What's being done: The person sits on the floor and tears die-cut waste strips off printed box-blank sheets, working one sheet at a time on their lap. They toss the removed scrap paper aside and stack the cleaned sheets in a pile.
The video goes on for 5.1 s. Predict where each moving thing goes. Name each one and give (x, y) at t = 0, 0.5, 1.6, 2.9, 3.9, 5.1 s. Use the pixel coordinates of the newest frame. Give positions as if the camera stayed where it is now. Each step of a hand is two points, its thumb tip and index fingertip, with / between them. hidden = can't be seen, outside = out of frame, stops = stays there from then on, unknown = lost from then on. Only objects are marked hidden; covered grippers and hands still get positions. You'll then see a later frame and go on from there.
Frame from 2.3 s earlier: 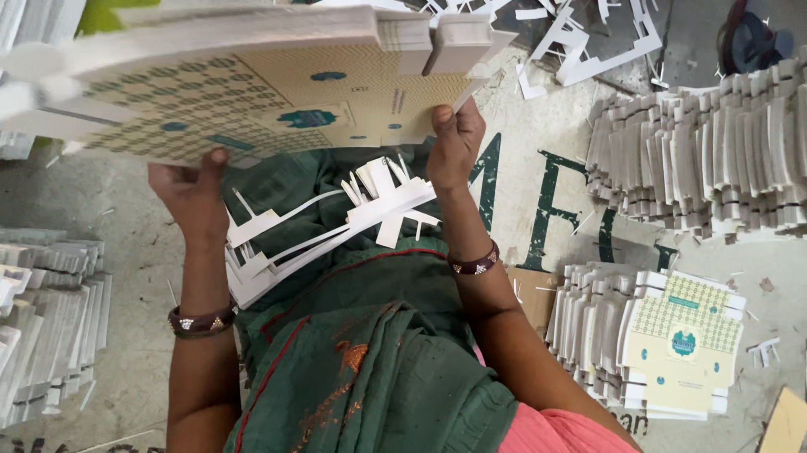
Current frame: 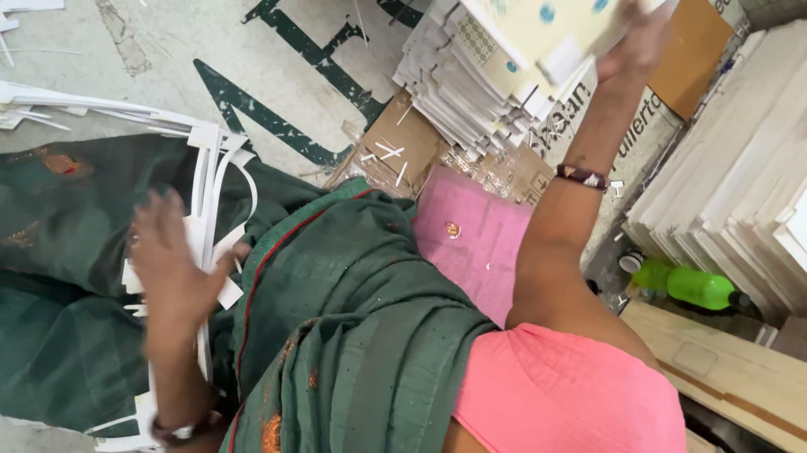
bundle of trimmed cream and green box blanks: (555, 38) outside (411, 27) stops
looped bunch of white waste strips: (202, 189) (200, 252) (59, 276) hidden hidden hidden
left hand: (247, 243)/(171, 191) (215, 270)/(156, 265) outside outside (121, 399)/(99, 435) outside
right hand: outside outside (84, 94)/(55, 84) outside outside (19, 8)/outside

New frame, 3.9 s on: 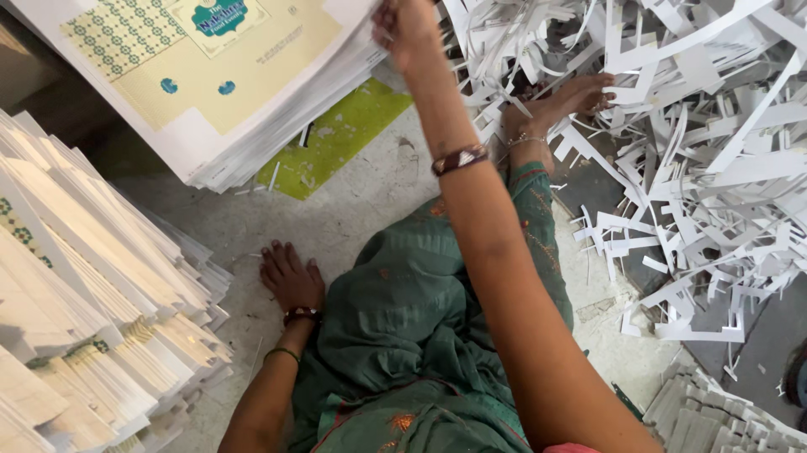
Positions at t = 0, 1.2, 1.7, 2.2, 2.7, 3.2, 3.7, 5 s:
stack of large printed die-cut sheets with white backs: (214, 57) (464, 235) (401, 283) (411, 296) (443, 297) (423, 297) (462, 359) (560, 226)
left hand: (313, 251)/(284, 231) (263, 233)/(302, 197) (315, 240)/(315, 227) (315, 215)/(319, 217) (354, 221)/(358, 207) (326, 249)/(329, 223) (545, 360)/(515, 332) (562, 335)/(547, 304)
right hand: outside (665, 348)/(666, 330) (636, 355)/(633, 341) (635, 340)/(626, 327) (639, 329)/(662, 333) (509, 214)/(523, 236) (571, 341)/(560, 349) outside

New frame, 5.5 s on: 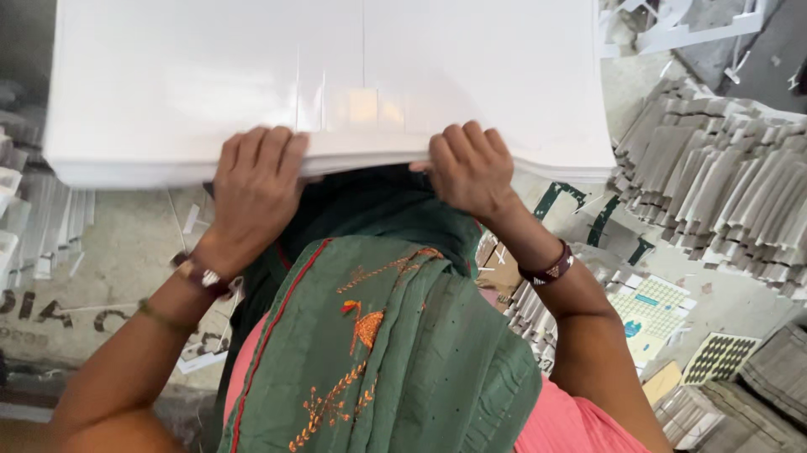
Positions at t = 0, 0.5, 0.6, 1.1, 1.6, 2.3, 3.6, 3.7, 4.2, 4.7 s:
stack of large printed die-cut sheets with white backs: (334, 82) (353, 95) (350, 100) (346, 89) (351, 102) (350, 90) (382, 110) (379, 116) (351, 112) (371, 103)
left hand: (301, 169)/(296, 145) (346, 148)/(311, 152) (340, 138)/(306, 149) (333, 123)/(314, 151) (309, 160)/(275, 178) (463, 162)/(495, 138) (458, 187)/(478, 157) (460, 188)/(477, 156) (447, 181)/(459, 172) (456, 200)/(459, 177)
right hand: (411, 161)/(446, 158) (418, 122)/(459, 143) (408, 116)/(448, 138) (408, 109)/(433, 129) (439, 181)/(444, 168) (486, 204)/(495, 182) (512, 220)/(543, 196) (508, 231)/(514, 196) (514, 153)/(480, 166) (490, 144)/(463, 172)

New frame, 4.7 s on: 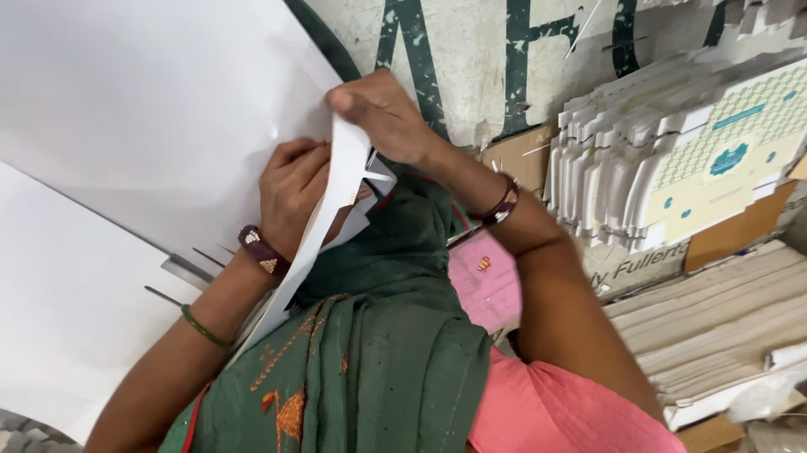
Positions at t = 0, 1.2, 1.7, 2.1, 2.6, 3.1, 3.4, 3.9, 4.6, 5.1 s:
stack of large printed die-cut sheets with white backs: (158, 201) (159, 221) (177, 221) (100, 292) (152, 151) (172, 144) (172, 168) (194, 217) (193, 188) (219, 176)
left hand: (370, 186)/(352, 157) (358, 156)/(368, 117) (359, 171)/(365, 105) (358, 157)/(351, 96) (80, 178)/(53, 167) (238, 299)/(149, 287) (198, 296)/(195, 295) (211, 301)/(206, 302) (266, 276)/(222, 279) (248, 230)/(242, 221)
right hand: (344, 99)/(361, 133) (350, 231)/(345, 214) (421, 268)/(409, 255) (9, 190)/outside (318, 75)/(302, 63) outside outside (268, 306)/(192, 295) (237, 303)/(210, 295) (257, 312)/(212, 296)

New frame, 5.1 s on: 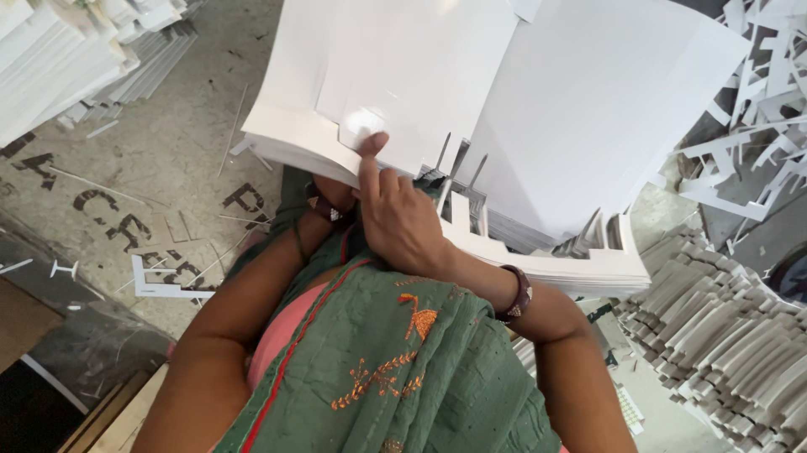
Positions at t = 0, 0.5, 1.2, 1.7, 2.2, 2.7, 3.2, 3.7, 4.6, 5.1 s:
stack of large printed die-cut sheets with white backs: (477, 132) (488, 127) (493, 126) (495, 114) (503, 123) (500, 108) (503, 117) (494, 107) (489, 115) (498, 110)
left hand: (379, 154)/(375, 146) (385, 129)/(366, 129) (357, 104)/(343, 110) (373, 135)/(367, 107) (370, 134)/(359, 120) (370, 153)/(362, 127) (280, 140)/(302, 97) (304, 153)/(288, 92) (303, 142)/(311, 130) (318, 159)/(329, 144)
right hand: (364, 193)/(374, 149) (362, 199)/(376, 169) (347, 177)/(362, 140) (354, 184)/(364, 140) (358, 183)/(375, 155) (374, 176)/(348, 102) (370, 192)/(347, 122) (386, 164)/(340, 119) (341, 193)/(332, 148) (320, 127)/(338, 105)

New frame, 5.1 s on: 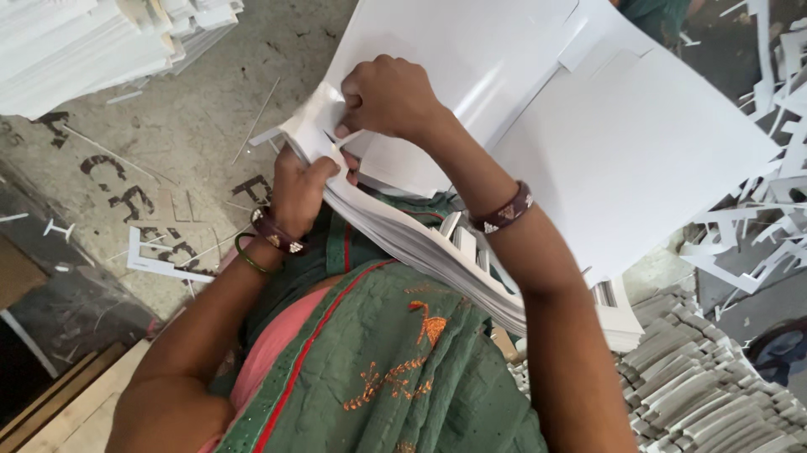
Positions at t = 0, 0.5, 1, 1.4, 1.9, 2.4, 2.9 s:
stack of large printed die-cut sheets with white backs: (523, 151) (524, 152) (525, 149) (526, 142) (536, 135) (540, 127) (542, 135)
left hand: (337, 166)/(351, 153) (329, 176)/(333, 170) (321, 182)/(320, 177) (350, 158)/(337, 84) (367, 174)/(373, 156) (361, 60)/outside (426, 70)/(423, 15)
right hand: (343, 134)/(365, 115) (338, 161)/(359, 142) (328, 155)/(350, 142) (297, 137)/(315, 130) (386, 44)/(355, 52) (389, 4)/(380, 30) outside

